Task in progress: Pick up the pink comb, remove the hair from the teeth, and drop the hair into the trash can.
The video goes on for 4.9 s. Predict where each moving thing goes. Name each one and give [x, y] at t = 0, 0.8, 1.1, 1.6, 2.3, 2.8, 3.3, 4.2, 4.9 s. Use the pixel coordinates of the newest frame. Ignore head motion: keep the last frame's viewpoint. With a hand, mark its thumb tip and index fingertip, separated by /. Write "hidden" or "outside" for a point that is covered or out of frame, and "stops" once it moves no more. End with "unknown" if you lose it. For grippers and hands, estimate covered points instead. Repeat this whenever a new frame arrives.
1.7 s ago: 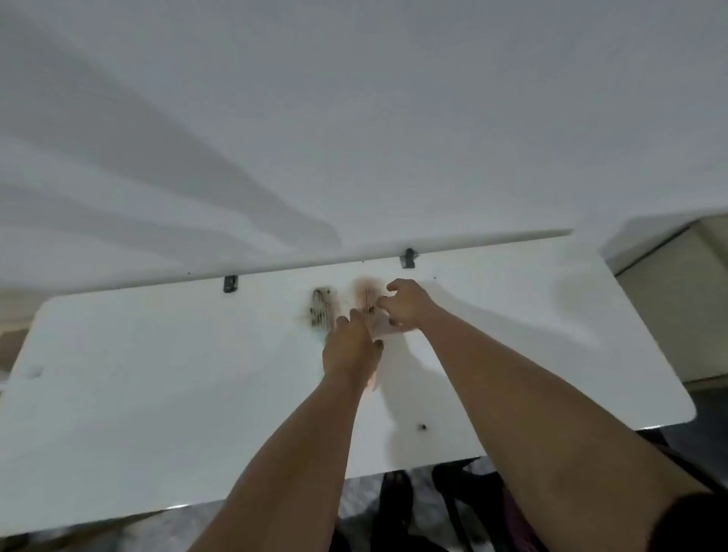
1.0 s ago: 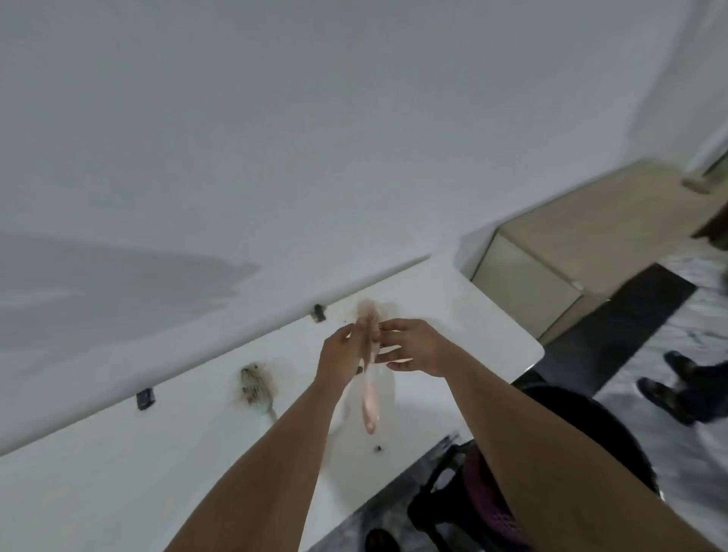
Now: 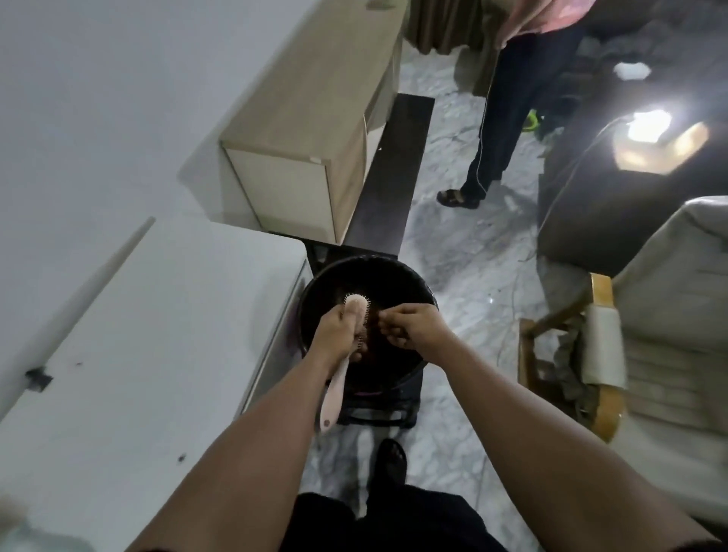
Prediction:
pink comb: [344, 360] [333, 343] [314, 332] [334, 336] [334, 347] [337, 330] [342, 329] [328, 321] [331, 322]
left hand: [357, 299]/[359, 325] [346, 289]/[353, 304] [308, 281]/[318, 289] [343, 287]/[350, 297] [336, 291]/[347, 309] [333, 275]/[344, 290] [352, 294]/[352, 288] [337, 290]/[338, 280] [344, 286]/[344, 281]
right hand: [381, 318]/[380, 322] [376, 304]/[378, 309] [412, 309]/[411, 311] [370, 304]/[376, 293] [390, 314]/[381, 313] [351, 299]/[353, 299] [372, 303]/[371, 308] [399, 303]/[395, 307] [362, 307]/[362, 307]

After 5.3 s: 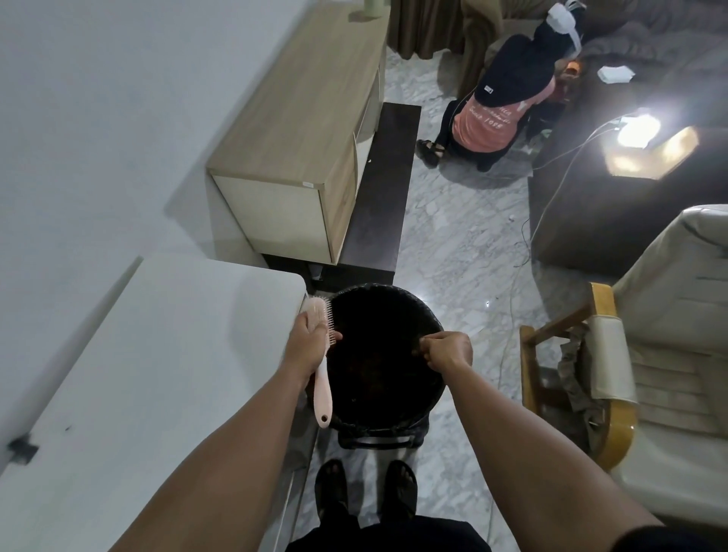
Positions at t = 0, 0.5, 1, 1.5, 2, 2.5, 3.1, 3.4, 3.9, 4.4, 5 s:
pink comb: [321, 361] [345, 358] [342, 358] [352, 358] [341, 361] [344, 358] [328, 357] [344, 361] [327, 354] [342, 358] [344, 360]
left hand: [323, 319]/[320, 310] [350, 321]/[351, 318] [339, 313]/[355, 326] [361, 317]/[376, 329] [348, 315]/[357, 310] [356, 324]/[357, 318] [337, 317]/[336, 317] [356, 319]/[365, 324] [332, 312]/[338, 311] [347, 315]/[362, 323] [344, 319]/[350, 320]
right hand: [424, 349]/[421, 349] [416, 325]/[409, 327] [389, 313]/[387, 316] [360, 310]/[360, 307] [386, 302]/[387, 299] [426, 313]/[419, 320] [434, 329]/[427, 330] [368, 311]/[372, 307] [411, 341]/[409, 332] [380, 333]/[379, 333] [395, 341]/[392, 332]

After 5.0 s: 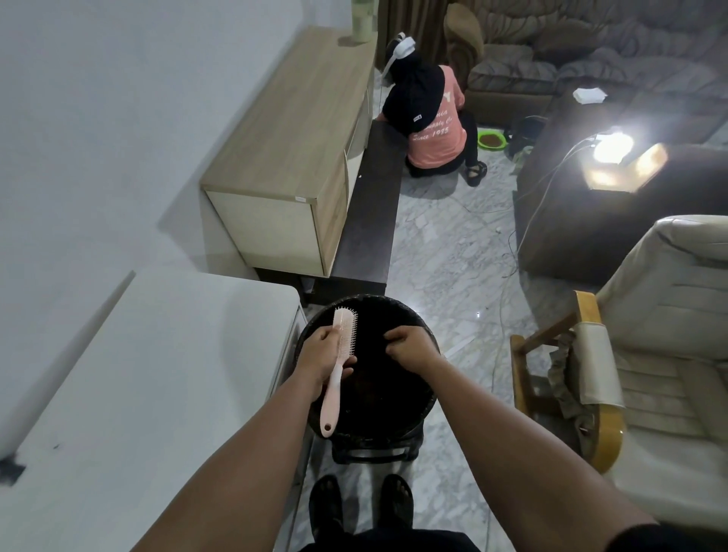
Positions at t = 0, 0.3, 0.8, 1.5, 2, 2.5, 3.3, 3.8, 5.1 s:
pink comb: [338, 370] [347, 366] [336, 360] [346, 357] [345, 357] [328, 366] [347, 357] [346, 346] [340, 352]
left hand: [337, 329]/[343, 330] [352, 331]/[370, 333] [336, 321]/[352, 322] [343, 326]/[361, 323] [349, 330]/[365, 332] [330, 336]/[349, 338] [350, 334]/[370, 322] [349, 326]/[367, 311] [341, 331]/[349, 316]
right hand: [388, 350]/[385, 341] [351, 327]/[354, 319] [404, 325]/[399, 324] [379, 322]/[375, 327] [350, 323]/[354, 319] [411, 329]/[405, 331] [381, 326]/[376, 327] [346, 321]/[351, 311] [378, 334]/[374, 339]

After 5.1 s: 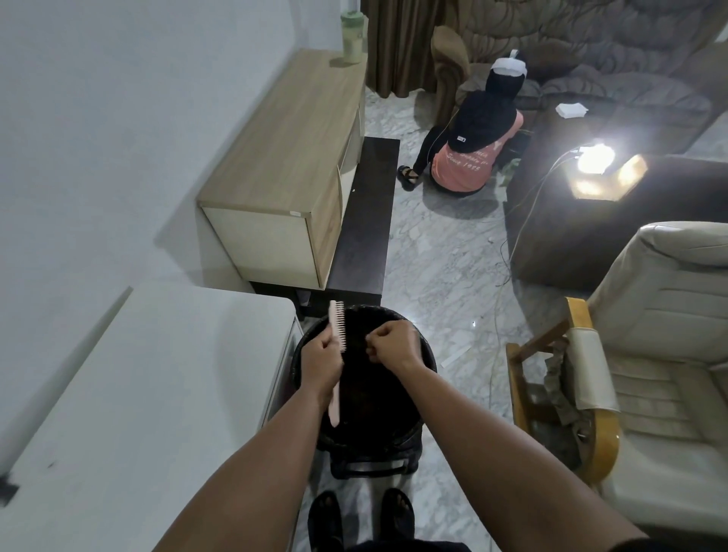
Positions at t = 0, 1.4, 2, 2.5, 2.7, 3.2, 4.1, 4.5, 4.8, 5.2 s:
left hand: [337, 341]/[344, 326] [331, 317]/[341, 328] [341, 318]/[358, 329] [349, 343]/[368, 342] [336, 343]/[355, 338] [344, 336]/[357, 321] [333, 345]/[350, 341] [342, 346]/[356, 343] [339, 349]/[357, 344] [349, 338]/[362, 329]
right hand: [373, 343]/[369, 348] [380, 347]/[382, 332] [371, 331]/[363, 339] [368, 332]/[366, 336] [398, 330]/[394, 336] [398, 338]/[391, 339] [403, 322]/[396, 330] [369, 333]/[368, 340] [414, 341]/[410, 344] [361, 329]/[360, 333]

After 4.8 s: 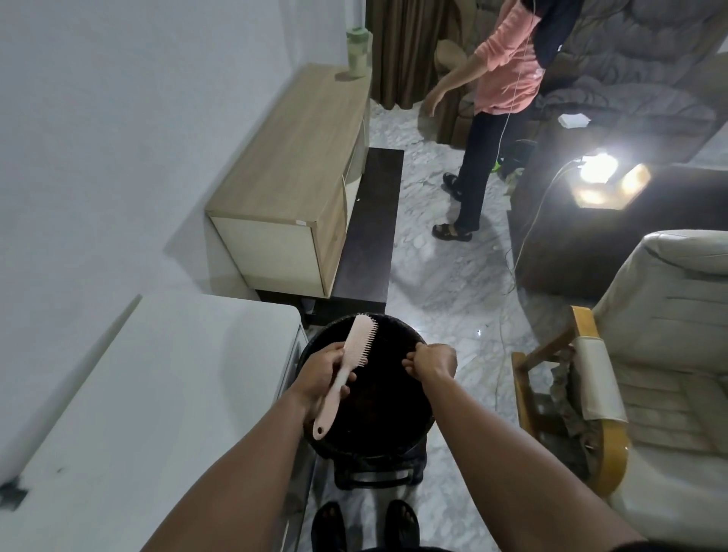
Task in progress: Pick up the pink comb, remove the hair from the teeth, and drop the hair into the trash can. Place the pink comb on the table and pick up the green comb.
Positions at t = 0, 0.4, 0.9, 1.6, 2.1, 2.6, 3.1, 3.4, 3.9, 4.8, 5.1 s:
pink comb: [344, 374] [350, 367] [353, 382] [350, 367] [347, 380] [364, 358] [260, 352] [118, 457] outside outside outside
left hand: [344, 356]/[362, 351] [354, 345]/[367, 336] [358, 362]/[376, 362] [353, 344]/[371, 341] [350, 363]/[366, 359] [359, 339]/[369, 333] [265, 363]/[269, 349] [112, 480]/[98, 457] outside outside outside
right hand: [419, 348]/[414, 351] [366, 336]/[365, 340] [375, 333]/[375, 332] [368, 330]/[366, 335] [408, 359]/[403, 365] [376, 309]/[376, 311] [249, 288]/[257, 288] [75, 395]/[94, 381] [26, 544]/[22, 529] outside outside

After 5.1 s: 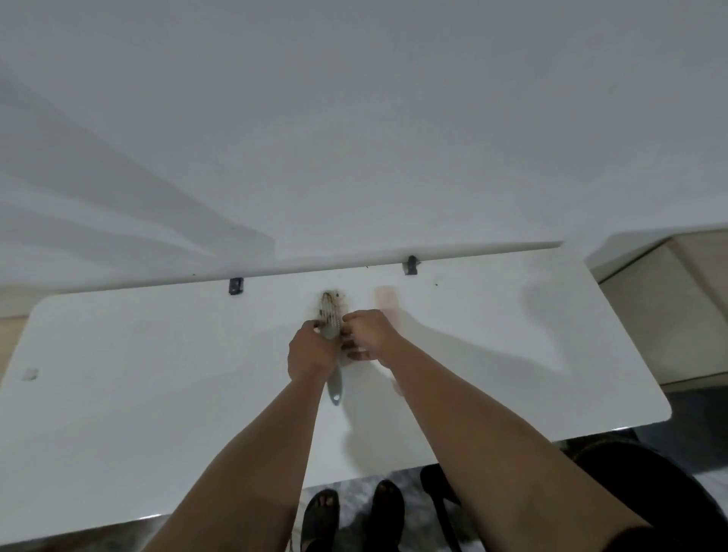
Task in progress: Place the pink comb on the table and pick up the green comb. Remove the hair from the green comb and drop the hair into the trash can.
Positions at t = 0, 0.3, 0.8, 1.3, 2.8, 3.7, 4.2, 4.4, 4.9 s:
pale green comb: [332, 346] [376, 344] [559, 455] outside [632, 520] [590, 495] [646, 539] [646, 538] [627, 506]
dark brown hair clump: [331, 311] [387, 306] [619, 434] outside [707, 544] outside hidden hidden hidden
left hand: [338, 335]/[322, 324] [388, 341]/[375, 321] [661, 456]/[626, 450] outside outside/[712, 541] [675, 496]/[651, 501] [719, 536]/outside [718, 528]/outside [693, 494]/[696, 510]
right hand: [348, 334]/[341, 331] [391, 313]/[392, 302] [645, 443]/[639, 442] outside outside outside outside outside outside

